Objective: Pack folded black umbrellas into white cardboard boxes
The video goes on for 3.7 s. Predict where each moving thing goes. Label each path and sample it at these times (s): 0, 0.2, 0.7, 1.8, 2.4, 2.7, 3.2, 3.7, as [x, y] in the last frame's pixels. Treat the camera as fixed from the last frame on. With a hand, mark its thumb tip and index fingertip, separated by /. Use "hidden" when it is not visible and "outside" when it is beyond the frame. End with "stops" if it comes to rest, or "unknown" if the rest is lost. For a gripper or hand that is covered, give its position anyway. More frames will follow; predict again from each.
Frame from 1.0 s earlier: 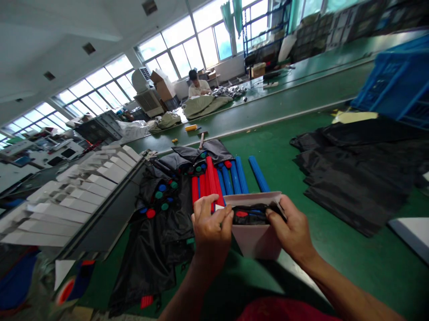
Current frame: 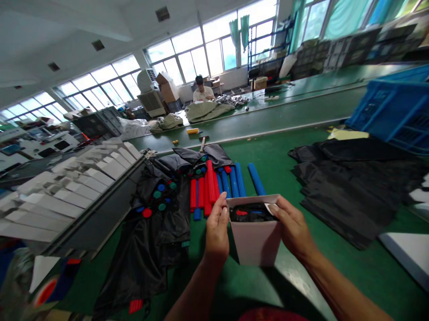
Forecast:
white cardboard box: [255, 234] [255, 232] [255, 226] [257, 230] [255, 228] [255, 228] [255, 223] [262, 230]
right hand: [271, 206]/[262, 198] [267, 203]/[261, 186] [268, 198]/[263, 193] [268, 208]/[266, 200] [268, 208]/[266, 203] [268, 210]/[267, 208] [266, 211]/[267, 215] [277, 227]/[276, 220]

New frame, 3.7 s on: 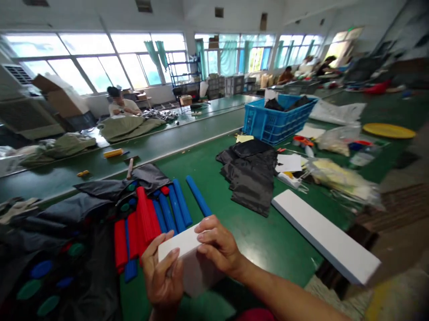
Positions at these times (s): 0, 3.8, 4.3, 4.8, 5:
white cardboard box: [192, 261] hidden [294, 229] stops
filled black fabric sleeve: [34, 299] outside outside [185, 310] [183, 313]
left hand: [176, 258]/[177, 254] outside [60, 313]/[92, 297] [147, 312]/[143, 290] outside

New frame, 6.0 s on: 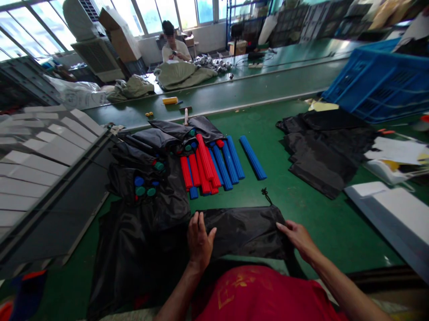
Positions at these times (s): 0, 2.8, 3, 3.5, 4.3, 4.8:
filled black fabric sleeve: [241, 232] [307, 225] [312, 220] [313, 220] [321, 232] [328, 239]
white cardboard box: hidden [223, 241] [229, 233] [223, 232] [229, 241] [229, 240]
left hand: [211, 229]/[204, 215] [250, 201]/[243, 202] [250, 195]/[237, 192] [258, 221]/[263, 213] [275, 241]/[279, 236] [275, 243]/[279, 235]
right hand: [279, 224]/[283, 232] [287, 205]/[297, 195] [291, 204]/[303, 195] [290, 202]/[302, 195] [292, 219]/[299, 207] [299, 230]/[310, 217]

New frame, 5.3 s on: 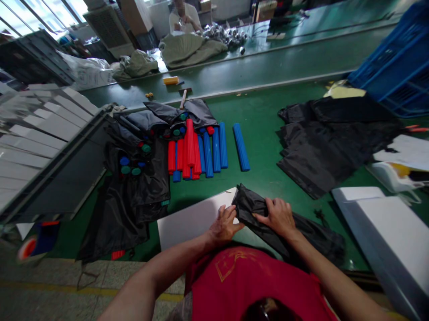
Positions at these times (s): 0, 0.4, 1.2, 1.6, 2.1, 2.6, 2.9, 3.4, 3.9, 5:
filled black fabric sleeve: [285, 227] [279, 225] [270, 215] [260, 218] [250, 200] [254, 198] [250, 202] [252, 183] hidden [267, 190]
white cardboard box: [196, 222] [193, 224] [191, 224] [188, 221] [186, 218] [191, 218] [205, 216] [216, 208] hidden [258, 205]
left hand: [239, 229]/[244, 225] [232, 220]/[237, 218] [222, 190]/[221, 196] unknown
right hand: [255, 212]/[266, 204] [248, 221]/[250, 196] [238, 216]/[231, 199] [275, 203]/[293, 198] [264, 191]/[269, 183] [266, 185]/[268, 179] [250, 190]/[252, 180] [234, 191]/[247, 194] unknown

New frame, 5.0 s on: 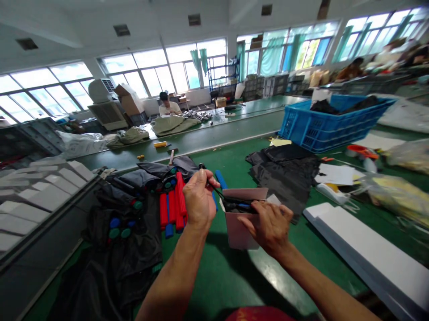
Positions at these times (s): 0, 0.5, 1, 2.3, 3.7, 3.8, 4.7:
filled black fabric sleeve: [240, 206] [244, 226] [223, 215] [227, 204] [225, 202] stops
white cardboard box: [243, 225] hidden hidden [233, 226] [231, 224] [231, 224] [231, 220]
left hand: [212, 168]/[216, 174] [272, 180]/[283, 192] [264, 171]/[273, 177] [218, 205]/[213, 205] [211, 208]/[211, 212] [210, 209]/[210, 212] [216, 206]/[212, 204]

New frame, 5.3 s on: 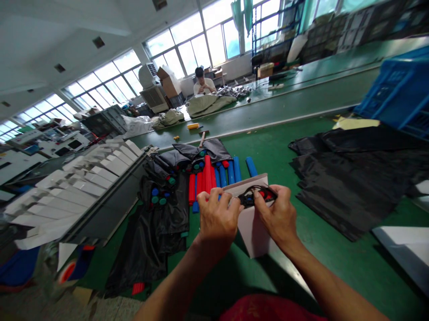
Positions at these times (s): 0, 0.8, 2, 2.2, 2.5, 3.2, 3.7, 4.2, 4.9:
filled black fabric sleeve: [251, 196] [247, 196] [247, 201] [247, 201] [245, 204] hidden hidden hidden hidden
left hand: [241, 205]/[238, 205] [229, 200]/[230, 201] [233, 213]/[233, 208] [231, 213]/[235, 212] [219, 211]/[211, 192] [236, 194]/[241, 193] [243, 190]/[244, 185] [248, 193]/[252, 184] [251, 211]/[250, 197]
right hand: [256, 191]/[269, 187] [255, 191]/[267, 186] [252, 199]/[265, 189] [260, 193]/[265, 188] [263, 193]/[268, 189] [272, 192]/[266, 186] [275, 193]/[272, 188] [276, 192]/[273, 190] [271, 200]/[269, 198]

